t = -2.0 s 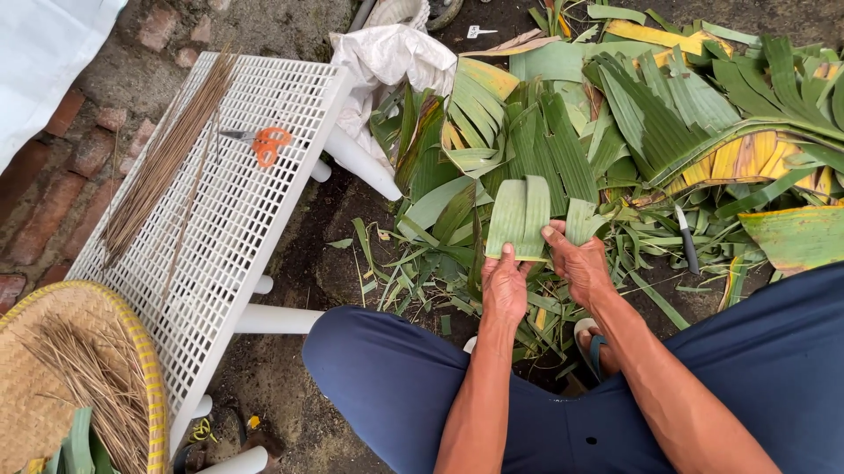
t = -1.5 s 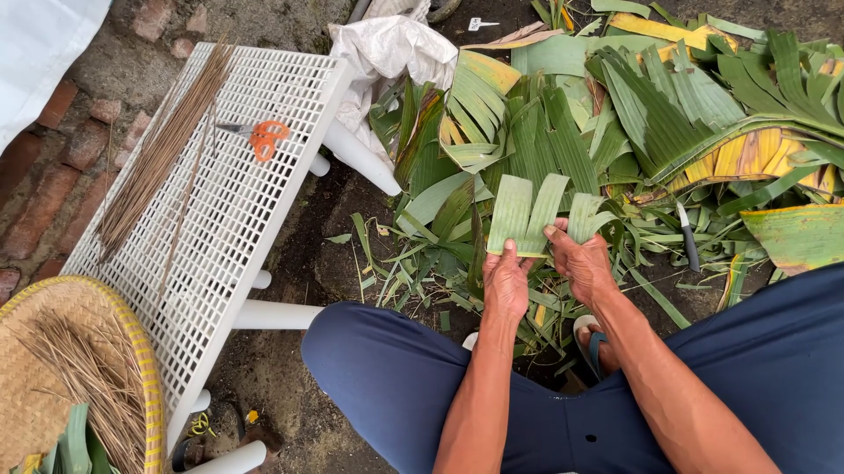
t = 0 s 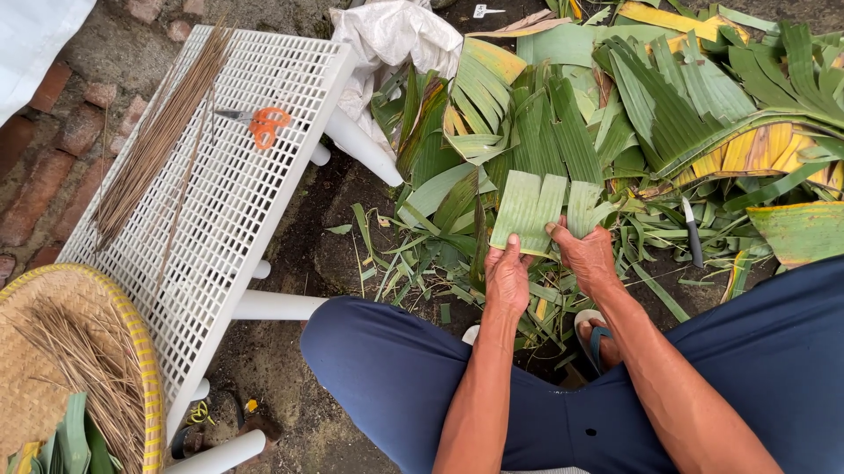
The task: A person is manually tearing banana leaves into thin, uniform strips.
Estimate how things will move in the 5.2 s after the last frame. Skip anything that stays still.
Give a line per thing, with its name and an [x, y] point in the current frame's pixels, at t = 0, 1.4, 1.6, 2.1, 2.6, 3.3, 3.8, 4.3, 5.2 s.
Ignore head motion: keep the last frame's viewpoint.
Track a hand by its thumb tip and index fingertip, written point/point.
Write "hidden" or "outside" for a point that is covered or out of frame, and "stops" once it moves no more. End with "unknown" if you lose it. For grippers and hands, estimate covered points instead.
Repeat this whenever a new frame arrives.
pale green banana leaf piece: [527, 212] [530, 214] [529, 214] [531, 214] [531, 212] [531, 212] [532, 216] [511, 215] [498, 222]
bundle of banana leaf strips: [585, 211] [587, 210] [587, 209] [588, 209] [588, 208] [586, 208] [588, 209] [807, 122] [625, 202]
left hand: [516, 236]/[508, 225] [514, 239]/[508, 228] [516, 241]/[509, 230] [516, 241]/[509, 230] [516, 240]/[511, 229] [514, 241]/[510, 229] [516, 242]/[513, 229] [499, 236]/[503, 236] [496, 239]/[500, 226]
right hand: [552, 231]/[559, 238] [556, 228]/[559, 234] [555, 228]/[559, 232] [555, 228]/[560, 234] [556, 228]/[561, 234] [555, 231]/[562, 239] [554, 223]/[563, 229] outside [588, 205]/[596, 207]

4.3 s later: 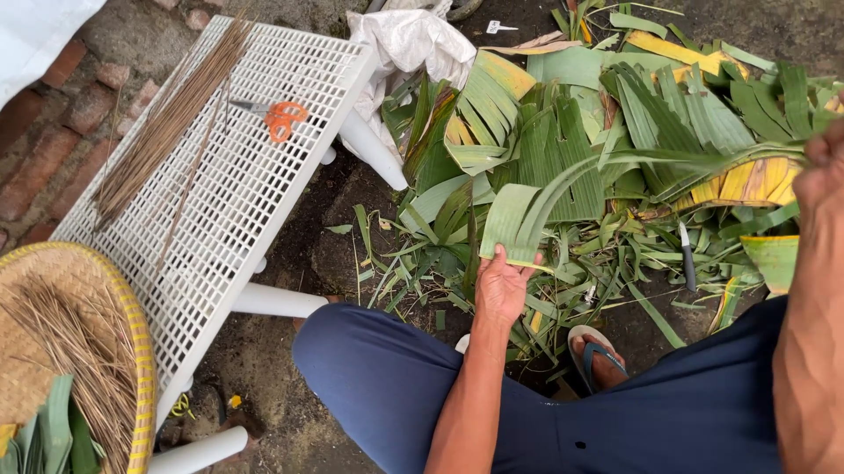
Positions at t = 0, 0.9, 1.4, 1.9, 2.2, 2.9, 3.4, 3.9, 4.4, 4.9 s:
pale green banana leaf piece: [514, 224] [501, 230] [521, 236] [528, 236] [510, 236] [528, 230] [551, 227] [558, 219] [557, 219] [549, 219]
bundle of banana leaf strips: [804, 155] [626, 219] [605, 224] [586, 236] [618, 222] [593, 229] [594, 221] [599, 215] [607, 214] [600, 216]
left hand: [502, 244]/[505, 244] [499, 247]/[503, 235] [514, 252]/[517, 244] [519, 255]/[519, 250] [512, 252]/[523, 244] [525, 251]/[525, 245] [529, 246]/[539, 241] [506, 231]/[549, 265] [532, 245]/[529, 229] [536, 244]/[525, 224]
right hand: outside/[843, 95] [590, 220]/[597, 222] [584, 237]/[578, 229] [548, 248]/[555, 256] [590, 213]/[598, 220] [565, 256]/[571, 245] [552, 242]/[562, 245] [563, 245]/[574, 248] stops

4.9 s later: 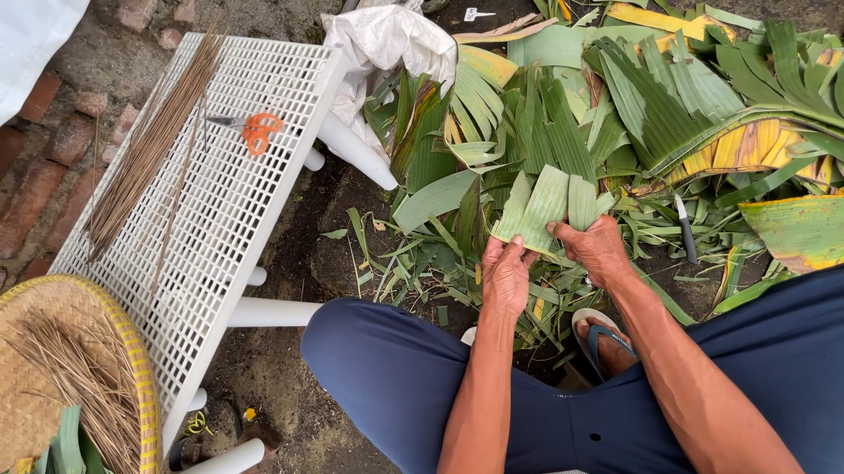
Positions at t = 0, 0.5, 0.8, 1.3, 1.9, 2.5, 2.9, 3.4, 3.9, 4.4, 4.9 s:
pale green banana leaf piece: [534, 211] [535, 211] [535, 214] [532, 217] [505, 212] [528, 227] [490, 226] [531, 227] [538, 226] stops
bundle of banana leaf strips: [585, 203] [586, 201] [584, 204] [581, 206] [816, 140] [596, 221] [669, 200] [607, 205] [590, 204] [590, 214] [590, 213]
left hand: [523, 237]/[511, 218] [525, 239]/[512, 218] [526, 240]/[514, 219] [526, 243]/[514, 221] [501, 239]/[487, 218] [524, 247]/[509, 227] [497, 249]/[481, 228] [531, 249]/[518, 226] [535, 251]/[518, 228] stops
right hand: [551, 229]/[563, 233] [551, 231]/[562, 235] [553, 232]/[563, 238] [550, 227]/[559, 232] [762, 125]/[751, 139] [557, 226]/[561, 239] [637, 191]/[644, 207] [583, 224]/[574, 216] [555, 234]/[564, 235] stops

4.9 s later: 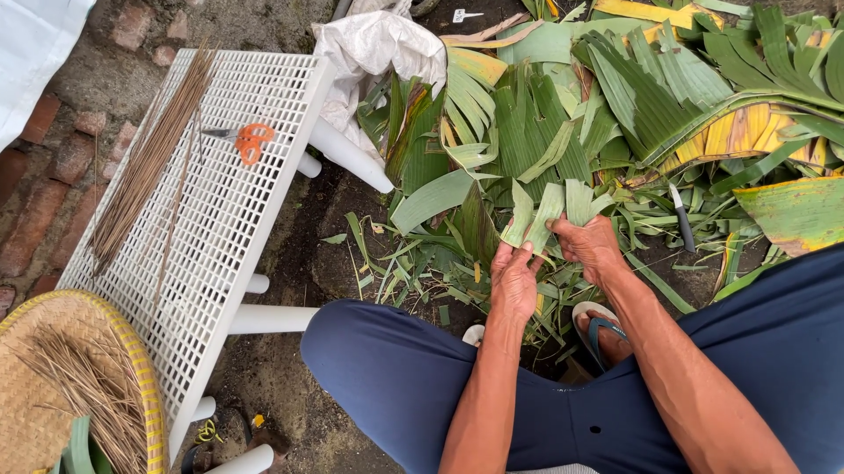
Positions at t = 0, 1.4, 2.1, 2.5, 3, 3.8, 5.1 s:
pale green banana leaf piece: [533, 219] [500, 217] [541, 226] [513, 231] [533, 225] hidden hidden
bundle of banana leaf strips: [582, 203] [753, 166] [602, 207] [630, 206] [651, 203] [607, 187] [757, 181]
left hand: [533, 244]/[516, 220] [498, 235]/[490, 229] [518, 234]/[522, 233] [504, 239]/[509, 235] [534, 243]/[526, 237] [506, 219]/[531, 258] [493, 224]/[492, 228]
right hand: [550, 227]/[558, 229] [681, 152]/[690, 168] [560, 231]/[573, 234] [601, 203]/[610, 213] [611, 210]/[606, 212] [565, 224]/[584, 239] [713, 187]/[729, 179]

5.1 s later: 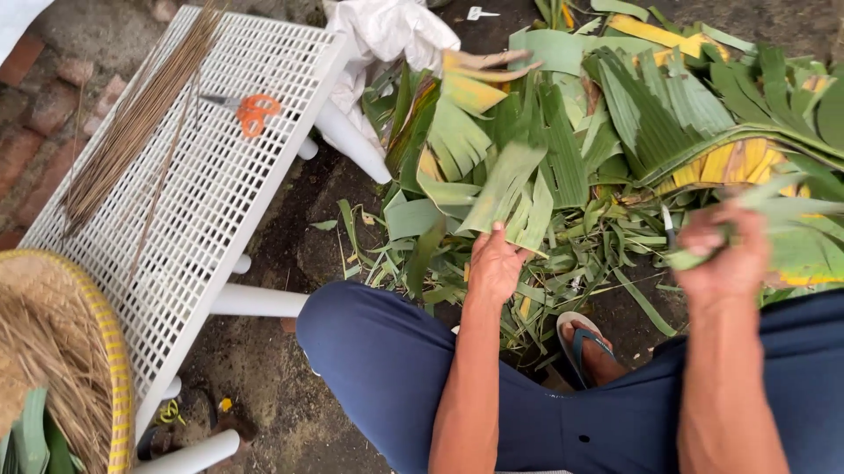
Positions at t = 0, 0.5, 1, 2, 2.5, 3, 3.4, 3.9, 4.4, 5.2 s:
bundle of banana leaf strips: [765, 208] [625, 217] [598, 229] [594, 223] [596, 224] [817, 205] [602, 243] [598, 230] [610, 230] [747, 221]
frayed green banana leaf piece: [510, 200] [527, 196] [540, 203] [536, 214] [537, 217] [494, 238] [514, 235] [525, 240] [520, 242] [488, 247]
left hand: [498, 222]/[494, 227] [502, 234]/[506, 222] [521, 235]/[519, 219] [555, 252]/[536, 230] [559, 257]/[542, 235] [515, 244]/[494, 245] [533, 246]/[516, 247] [545, 256]/[525, 256] [539, 254]/[520, 255] [504, 253]/[494, 256]
right hand: [721, 208]/[738, 203] [598, 239]/[594, 230] [559, 243]/[569, 249] [562, 249]/[571, 257] [563, 243]/[571, 250] outside [569, 239]/[571, 249] [555, 256]/[561, 255] [561, 251]/[566, 259] [737, 197]/[729, 200]

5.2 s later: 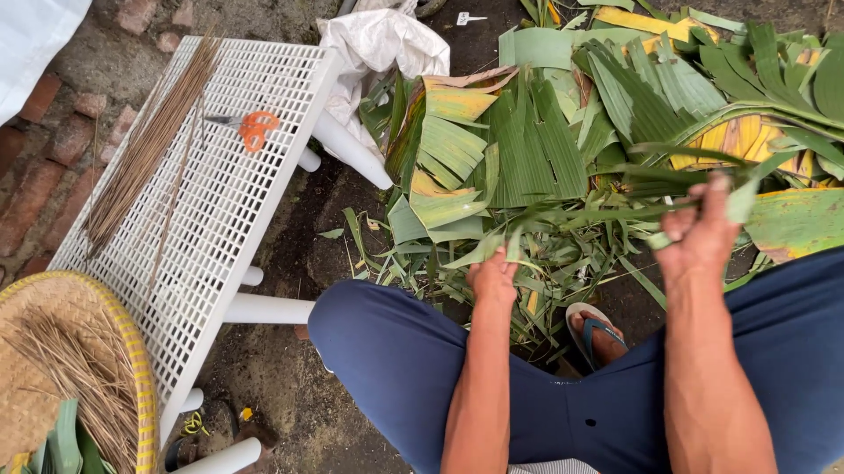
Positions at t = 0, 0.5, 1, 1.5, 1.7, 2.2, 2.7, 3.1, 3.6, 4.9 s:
bundle of banana leaf strips: [732, 200] [618, 221] [591, 221] [651, 198] [559, 224] [580, 215] [595, 228] [567, 241] [556, 249] [605, 226]
frayed green banana leaf piece: [488, 248] [507, 248] [522, 240] [495, 245] [504, 241] [503, 243] [507, 240] [511, 233] [512, 230] hidden
yellow-green split banana leaf: [448, 150] [448, 150] [448, 150] [448, 150] [448, 150] [448, 150] [448, 150] [448, 150] [448, 150] [512, 196]
left hand: [503, 251]/[495, 256] [523, 252]/[519, 249] [537, 256]/[519, 256] [509, 250]/[509, 247] [519, 259]/[517, 256] [520, 252]/[517, 247] [522, 253]/[516, 257] [525, 245]/[531, 258] [521, 242]/[516, 247] [498, 230]/[495, 219]
right hand: [720, 178]/[713, 182] [578, 223]/[588, 229] [554, 243]/[559, 245] [619, 202]/[621, 226] [555, 265]/[575, 278] [557, 249]/[563, 250] [560, 246]/[567, 237] [561, 244]/[560, 243] [520, 260]/[532, 285] [571, 224]/[571, 241]

